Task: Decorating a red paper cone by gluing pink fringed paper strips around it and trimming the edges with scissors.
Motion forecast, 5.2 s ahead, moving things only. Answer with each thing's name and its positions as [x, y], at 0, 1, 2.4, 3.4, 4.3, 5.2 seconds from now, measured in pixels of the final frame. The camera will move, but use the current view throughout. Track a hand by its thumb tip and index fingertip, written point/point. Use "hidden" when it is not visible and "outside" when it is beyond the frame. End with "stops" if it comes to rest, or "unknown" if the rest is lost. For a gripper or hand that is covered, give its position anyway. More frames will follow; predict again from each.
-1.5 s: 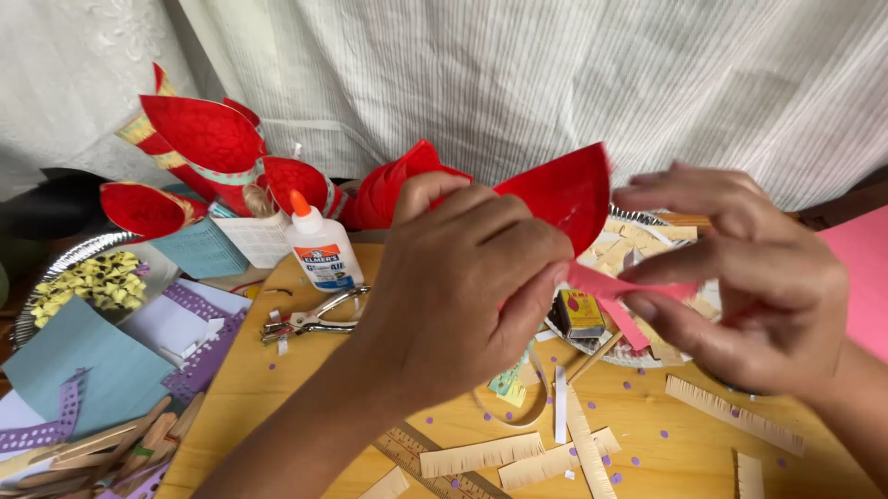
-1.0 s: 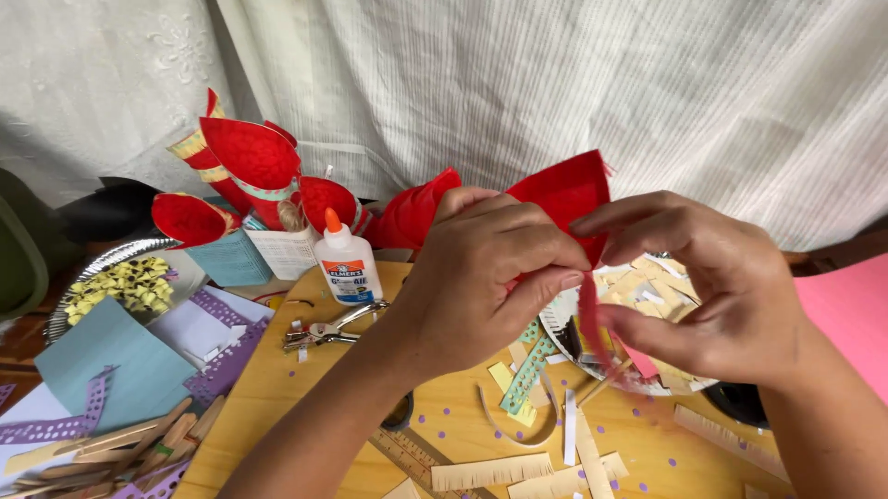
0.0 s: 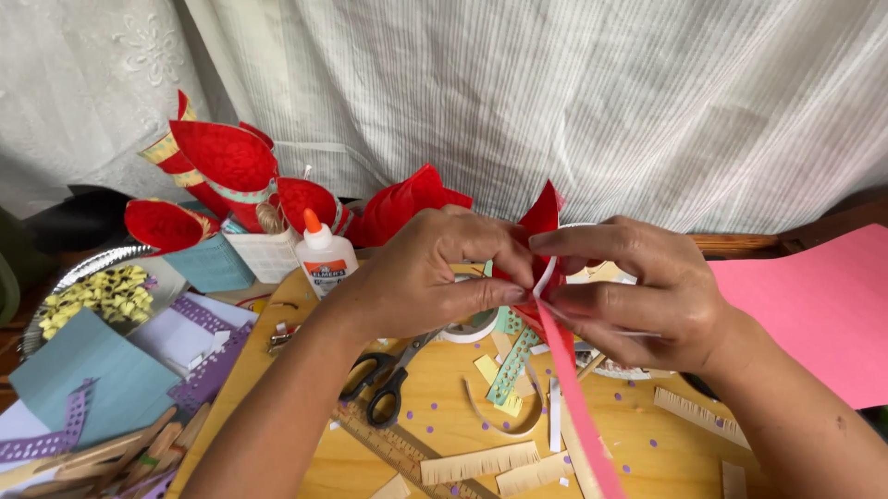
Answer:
red paper cone: [534, 270] [519, 300] [515, 311] [487, 320] [500, 316] [521, 319]
pink fringed paper strip: [576, 402] [525, 401] [515, 410] [552, 321] [537, 318] [540, 325]
white tape backing strip: [545, 277] [533, 329] hidden [603, 317] stops
left hand: [530, 296]/[533, 291] [491, 297]/[500, 296] [484, 317]/[487, 316] [515, 298]/[522, 302] [510, 295]/[515, 301] [531, 314]/[530, 305]
right hand: [555, 309]/[554, 301] [553, 374]/[550, 336] unknown

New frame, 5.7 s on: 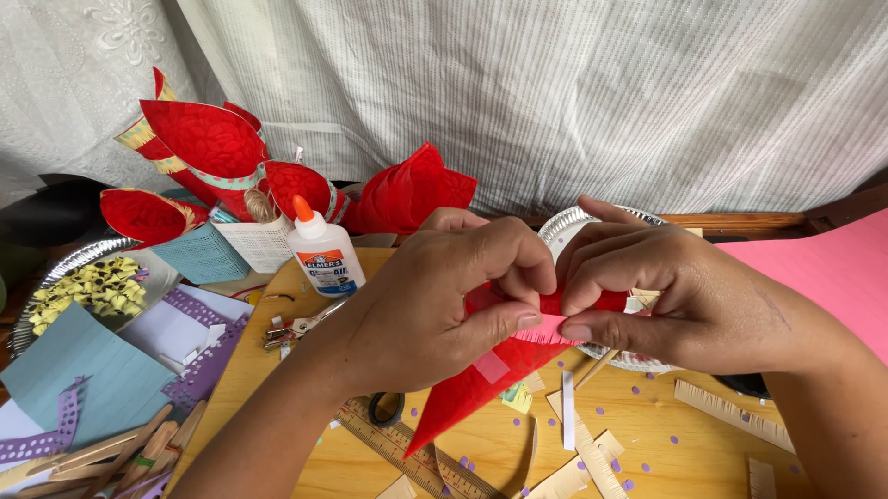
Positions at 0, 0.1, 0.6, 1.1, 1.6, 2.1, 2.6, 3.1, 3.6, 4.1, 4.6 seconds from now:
red paper cone: [493, 360] [489, 377] [480, 363] [473, 383] [475, 360] [522, 371] [516, 371] [517, 380] [518, 385] [513, 388] [512, 389]
pink fringed paper strip: [549, 330] [550, 334] [556, 322] [566, 342] [613, 322] [603, 274] [605, 301] [606, 314] [613, 318] stops
left hand: [526, 310]/[537, 297] [535, 320]/[540, 311] [537, 305]/[514, 317] [537, 322]/[520, 332] [509, 290]/[508, 294] [520, 286]/[528, 288] [524, 284]/[543, 288] [529, 293]/[542, 299] [530, 295]/[540, 307] stops
right hand: [566, 334]/[564, 341] [565, 337]/[563, 346] [557, 324]/[562, 336] [545, 335]/[541, 344] [664, 277]/[592, 267] [594, 307]/[571, 231] [595, 326]/[556, 274] [624, 352]/[581, 290] [621, 356]/[588, 319] [602, 343]/[571, 320] [600, 352]/[597, 334]

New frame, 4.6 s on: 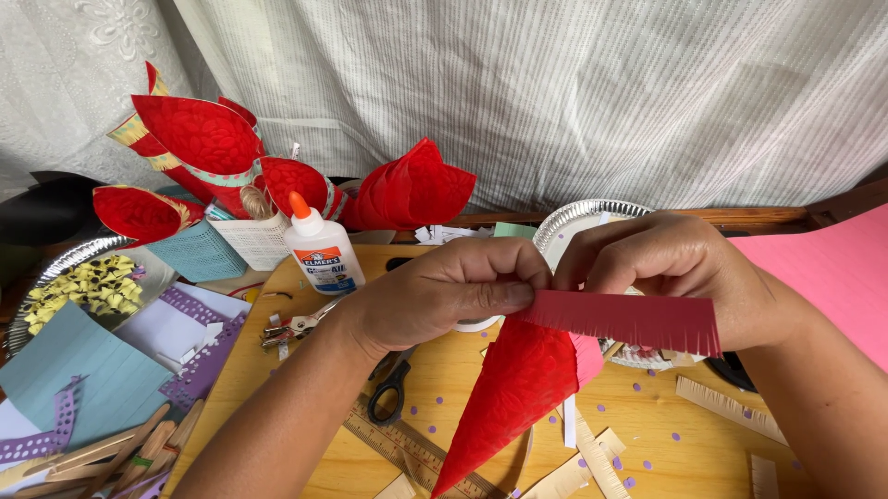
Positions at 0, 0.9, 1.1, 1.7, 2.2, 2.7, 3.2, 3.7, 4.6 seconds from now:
red paper cone: [513, 384] [509, 369] [507, 369] [507, 382] [489, 376] [483, 376] [471, 386] [465, 390] [477, 390]
pink fringed paper strip: [610, 316] [605, 295] [605, 292] [616, 301] [606, 325] [603, 335] stops
left hand: [531, 292]/[544, 306] [522, 282]/[533, 292] [517, 279]/[527, 290] [538, 304]/[529, 305] [538, 311]/[519, 321] [539, 315]/[523, 327] [546, 316]/[528, 328] [526, 315]/[524, 327] [540, 316]/[532, 314]
right hand: [603, 346]/[599, 328] [582, 313]/[594, 280] [580, 310]/[570, 271] [599, 326]/[583, 306] [594, 307]/[593, 315] [594, 308]/[599, 321] [593, 319]/[596, 329] [588, 321]/[592, 332] [586, 316]/[589, 330]

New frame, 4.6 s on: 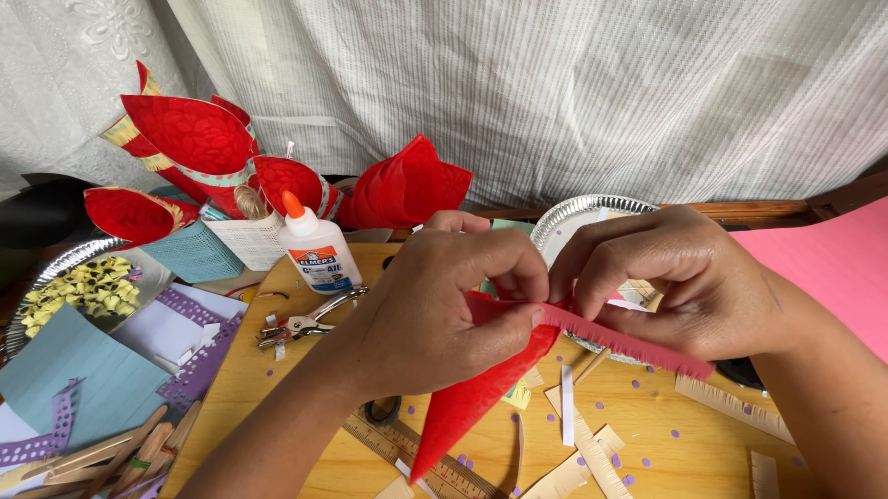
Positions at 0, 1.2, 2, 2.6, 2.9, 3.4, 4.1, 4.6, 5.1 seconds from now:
red paper cone: [472, 388] [512, 290] [509, 328] [619, 312] [594, 332] [579, 332] [572, 352] [583, 338] [587, 332]
pink fringed paper strip: [604, 335] [613, 313] [592, 228] [548, 238] [508, 283] [509, 302] [497, 312] [515, 291] [530, 277]
black-handled scissors: [382, 406] [382, 406] [382, 406] [382, 406] [382, 406] [382, 406] [382, 406] [399, 369] [407, 351]
left hand: [535, 312]/[527, 311] [541, 268]/[573, 285] [524, 244]/[531, 213] [484, 266]/[483, 266] [461, 278]/[466, 273] [491, 295]/[500, 301] [504, 369]/[495, 359] [466, 315]/[465, 313] [369, 403]/[357, 381]
right hand: [582, 312]/[585, 326] [597, 303]/[602, 292] [572, 260]/[548, 184] [568, 244]/[552, 227] [522, 284]/[511, 275] [523, 279]/[522, 277] [515, 325]/[501, 295] [528, 301]/[514, 257] [536, 281]/[528, 245]

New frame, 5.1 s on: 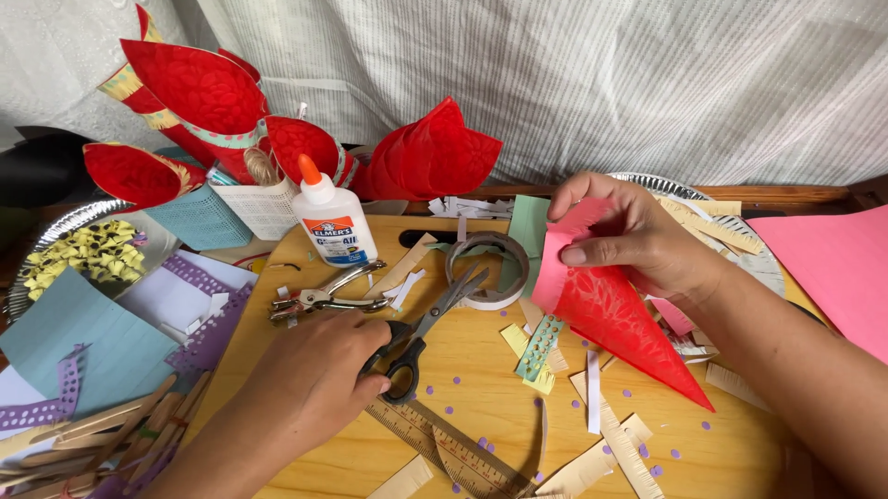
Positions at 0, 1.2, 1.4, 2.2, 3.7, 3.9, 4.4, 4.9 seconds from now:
red paper cone: [617, 316] [624, 336] [628, 342] [603, 306] [664, 296] [660, 294] [659, 290] [656, 284]
pink fringed paper strip: [558, 256] [524, 301] [521, 309] [518, 307] [574, 322] [572, 321] stops
black-handled scissors: [420, 328] [414, 327] [414, 328] [399, 289] [473, 381] stops
left hand: [381, 379]/[369, 357] [391, 371]/[372, 347] [395, 366]/[381, 336] [360, 328]/[386, 286] [432, 387]/[461, 355] [433, 373]/[458, 349] [431, 380]/[457, 350] [427, 388]/[459, 351]
right hand: [564, 260]/[557, 222] [529, 306]/[501, 273] [525, 347]/[494, 287] [511, 319]/[492, 307] [609, 342]/[574, 331] [608, 345]/[573, 330] [600, 343]/[571, 339] [592, 353]/[571, 347]

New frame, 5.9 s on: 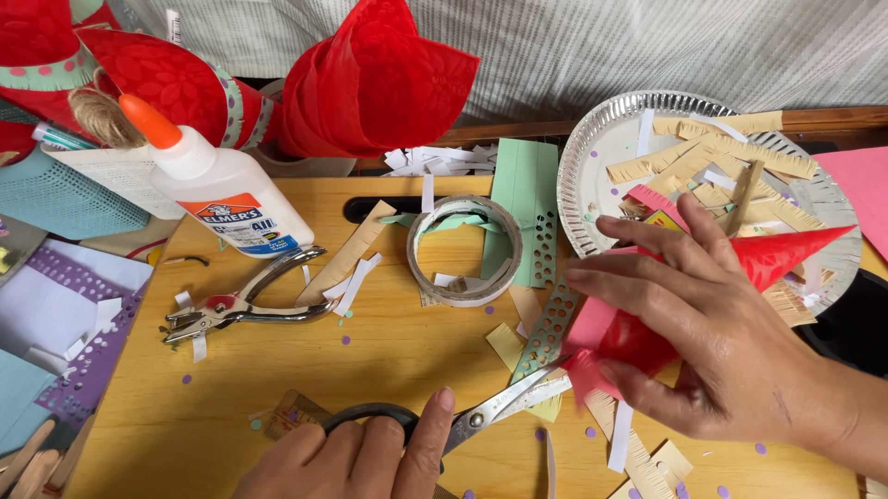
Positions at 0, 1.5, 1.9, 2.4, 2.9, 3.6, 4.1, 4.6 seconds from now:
red paper cone: [708, 284] [734, 333] [730, 335] [732, 336] [737, 341] [734, 312] [747, 321] [744, 319]
pink fringed paper strip: [586, 347] [634, 404] [635, 403] [625, 406] [624, 403] [619, 392] [629, 401] [627, 421]
black-handled scissors: [465, 423] [488, 425] [489, 426] [481, 423] [481, 431] [484, 428] [477, 448] [439, 471]
left hand: [416, 444]/[445, 386] [455, 464]/[468, 386] [433, 438]/[469, 385] [424, 442]/[463, 382] [426, 442]/[462, 388] [419, 425]/[464, 388] [416, 442]/[460, 408] outside/[434, 444]
right hand: [599, 368]/[578, 289] [673, 328]/[644, 364] [679, 339]/[681, 372] [694, 353]/[682, 388] [648, 373]/[641, 359] [645, 367]/[621, 342] [646, 360]/[631, 351] [657, 383]/[650, 386]

